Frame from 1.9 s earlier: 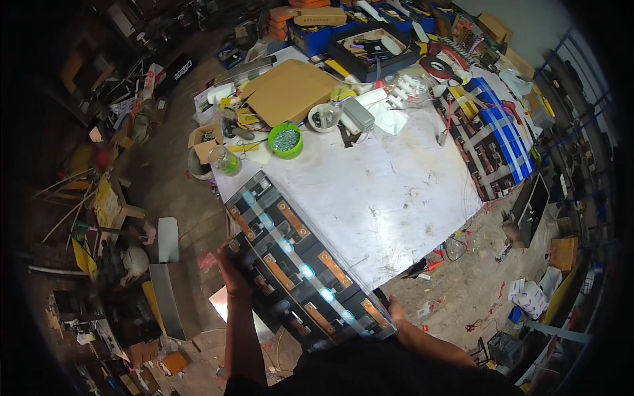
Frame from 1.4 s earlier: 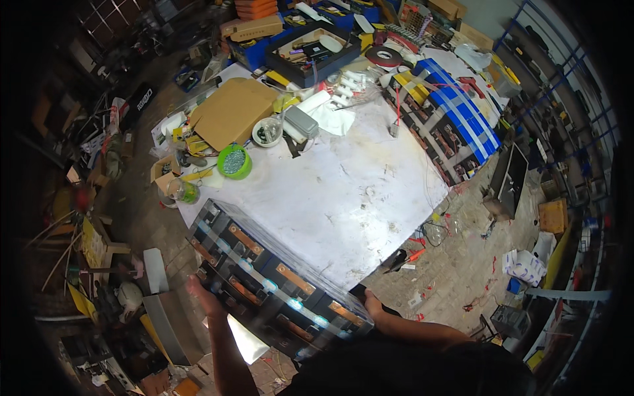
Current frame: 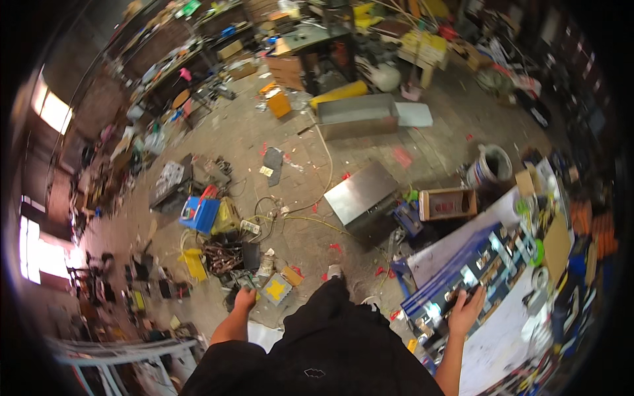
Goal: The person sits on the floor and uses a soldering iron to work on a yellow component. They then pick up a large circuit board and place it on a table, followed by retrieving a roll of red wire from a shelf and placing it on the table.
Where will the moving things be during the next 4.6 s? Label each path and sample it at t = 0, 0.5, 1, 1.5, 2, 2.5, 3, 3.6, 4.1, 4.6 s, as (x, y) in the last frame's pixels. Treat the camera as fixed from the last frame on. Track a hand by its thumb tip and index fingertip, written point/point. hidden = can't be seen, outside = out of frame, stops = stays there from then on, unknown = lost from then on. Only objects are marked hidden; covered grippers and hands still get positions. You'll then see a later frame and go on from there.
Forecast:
large battery pack with copper busbars: (466, 287) (479, 267) hidden hidden hidden hidden hidden hidden hidden hidden
left hand: (259, 290)/(253, 293) (270, 272)/(264, 270) (219, 176)/(218, 176) (225, 212)/(227, 220) (218, 176)/(220, 178) (167, 133)/(168, 136) (169, 156)/(170, 160) (129, 112)/(130, 114) (141, 88)/(141, 88) (144, 80)/(145, 81)
right hand: (464, 294)/(483, 288) (475, 285)/(492, 283) (424, 194)/(438, 189) (311, 117)/(314, 116) (202, 96)/(203, 97) (190, 84)/(192, 85) (164, 74)/(165, 74) (160, 37)/(163, 34) (172, 12)/(175, 9) (182, 8)/(186, 3)

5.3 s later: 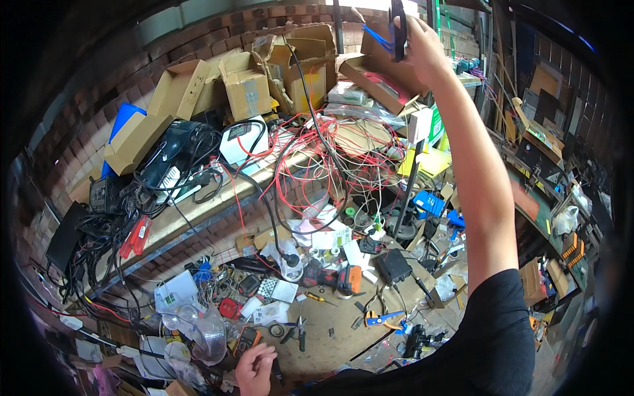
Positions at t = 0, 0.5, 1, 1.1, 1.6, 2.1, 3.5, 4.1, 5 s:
black circuit module with white label and blue leads: (397, 28) (225, 256) (296, 341) (294, 347) (289, 345) (283, 353) (245, 362) (256, 347) (292, 370)
bagged coil of red wire: (381, 83) (381, 83) (381, 83) (373, 80) (376, 66) (435, 83) (262, 372) (269, 367) (294, 392)
short thin black cable: hidden hidden hidden hidden hidden hidden hidden (364, 73) (458, 373)
left hand: (267, 357)/(266, 347) (250, 312)/(234, 262) (292, 368)/(287, 350) (288, 370)/(283, 351) (285, 372)/(279, 350) (283, 378)/(282, 364) (262, 388)/(262, 382) (270, 382)/(270, 378) outside/(292, 386)
right hand: (400, 23)/(391, 21) (271, 295)/(262, 235) (394, 87)/(398, 85) (387, 88)/(397, 87) (385, 50)/(390, 49) (447, 86)/(442, 78) (388, 85)/(384, 78) (372, 77)/(381, 79) (476, 378)/(469, 373)

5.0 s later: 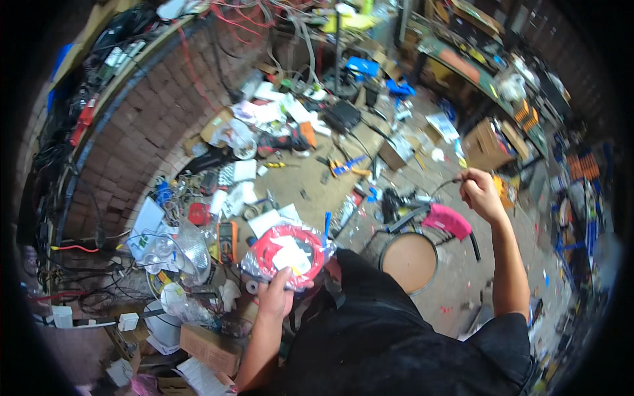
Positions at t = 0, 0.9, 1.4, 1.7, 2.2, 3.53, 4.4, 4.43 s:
black circuit module with white label and blue leads: (275, 228) (483, 256) (558, 254) (559, 241) (575, 225) (599, 267) stops
bagged coil of red wire: (288, 255) (473, 273) (550, 264) (553, 247) (572, 227) (595, 268) (598, 274) (598, 273)
short thin black cable: (448, 183) (542, 315) (556, 302) (559, 296) (570, 277) hidden (596, 278) (596, 278)
left hand: (289, 269)/(283, 250) (463, 278)/(462, 266) (543, 267)/(540, 262) (548, 248)/(545, 247) (568, 226)/(566, 226) (593, 267)/(591, 271) (594, 248)/(593, 245) (593, 245)/(592, 242)
right hand: (470, 185)/(459, 181) (532, 317)/(527, 317) (544, 305)/(540, 303) (550, 298)/(546, 296) (562, 279)/(559, 277) (591, 277)/(589, 275) (597, 280)/(596, 281) (597, 279)/(596, 281)

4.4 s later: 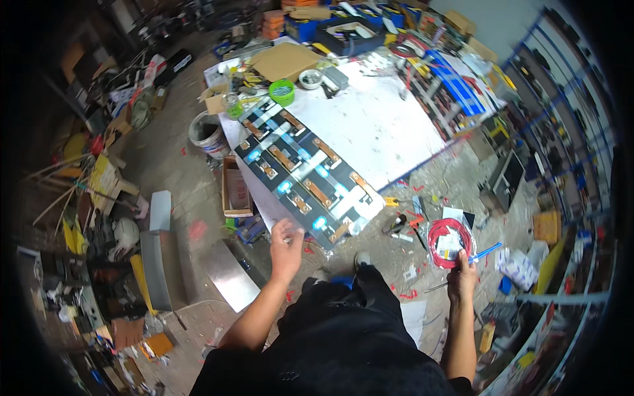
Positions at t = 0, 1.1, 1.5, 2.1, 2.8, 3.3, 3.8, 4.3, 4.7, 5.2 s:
black circuit module with white label and blue leads: (457, 220) (334, 114) stops
bagged coil of red wire: (450, 243) (343, 124) stops
short thin black cable: (436, 288) (383, 117) (367, 113) stops
left hand: (304, 232)/(293, 220) (320, 231)/(281, 217) (321, 228)/(279, 217) (277, 181)/(257, 172) (286, 128)/(252, 131) (285, 160)/(248, 132) (275, 179)/(240, 173) (306, 236)/(285, 224) (312, 232)/(292, 216) (287, 197)/(270, 193)
right hand: (463, 250)/(462, 256) (359, 114)/(364, 119) (355, 127)/(354, 121) (352, 170)/(345, 173) (398, 212)/(388, 214) (405, 218)/(395, 220) (379, 214)/(377, 200) (377, 226)/(370, 213) (354, 233)/(346, 226) (360, 222)/(356, 209)

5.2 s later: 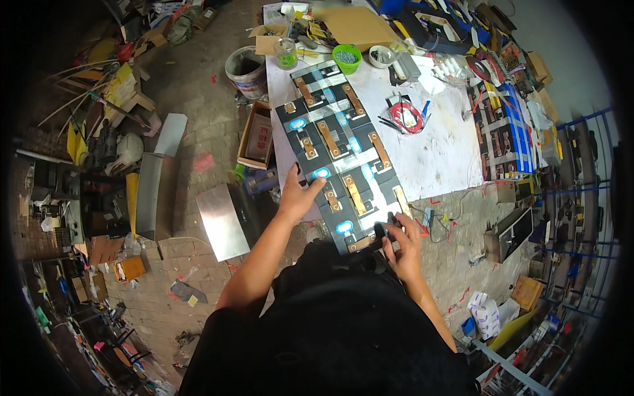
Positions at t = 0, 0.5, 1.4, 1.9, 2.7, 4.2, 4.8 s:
left hand: (321, 180)/(303, 165) (289, 125)/(280, 121) (292, 195)/(299, 199) (328, 227)/(316, 212) (315, 224)/(311, 212) (331, 227)/(311, 212) (331, 227)/(308, 211)
right hand: (387, 240)/(390, 226) (414, 217)/(410, 211) (410, 218)/(408, 211) (417, 239)/(412, 233) (432, 248)/(427, 247) (404, 226)/(400, 214) (403, 226)/(399, 215)

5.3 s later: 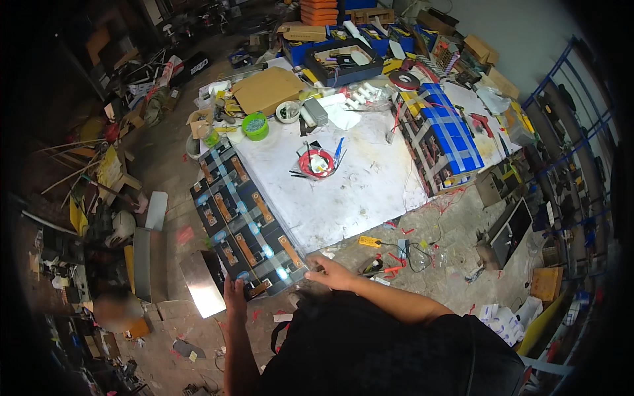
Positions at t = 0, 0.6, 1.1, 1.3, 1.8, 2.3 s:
left hand: (238, 280)/(235, 270) (269, 290)/(236, 281) (272, 290)/(236, 285) (279, 302)/(247, 298) (305, 378)/(297, 381) (271, 387)/(265, 386)
right hand: (307, 274)/(309, 262) (344, 230)/(346, 215) (342, 230)/(347, 215) (354, 223)/(351, 210) (344, 258)/(339, 245) (279, 328)/(269, 319)

